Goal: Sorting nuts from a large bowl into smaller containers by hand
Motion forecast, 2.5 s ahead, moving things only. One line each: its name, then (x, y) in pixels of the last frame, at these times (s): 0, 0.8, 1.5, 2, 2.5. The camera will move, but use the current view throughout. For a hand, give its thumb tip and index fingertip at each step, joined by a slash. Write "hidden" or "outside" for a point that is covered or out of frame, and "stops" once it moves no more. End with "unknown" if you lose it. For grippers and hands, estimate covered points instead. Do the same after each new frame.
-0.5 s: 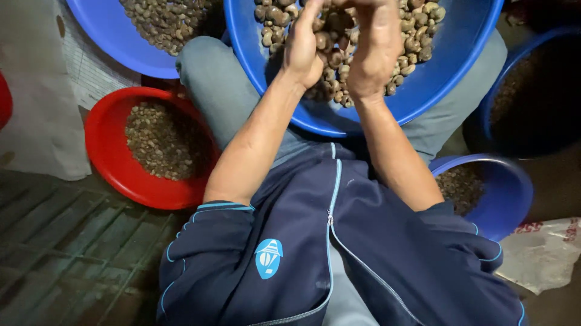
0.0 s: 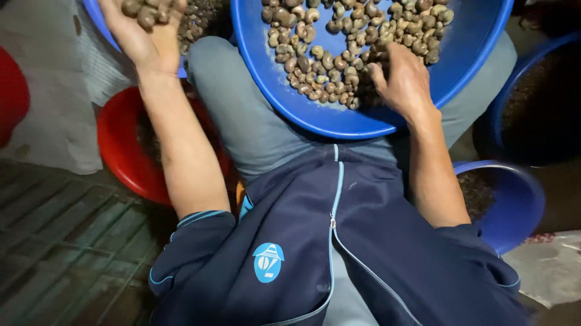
left hand: outside/(139, 7) (279, 18)/outside (318, 36)/(325, 22) outside (310, 29)/(318, 24)
right hand: (377, 68)/(389, 59) (361, 70)/(370, 54) (362, 67)/(371, 52) (343, 60)/(338, 49) (367, 33)/(361, 25)

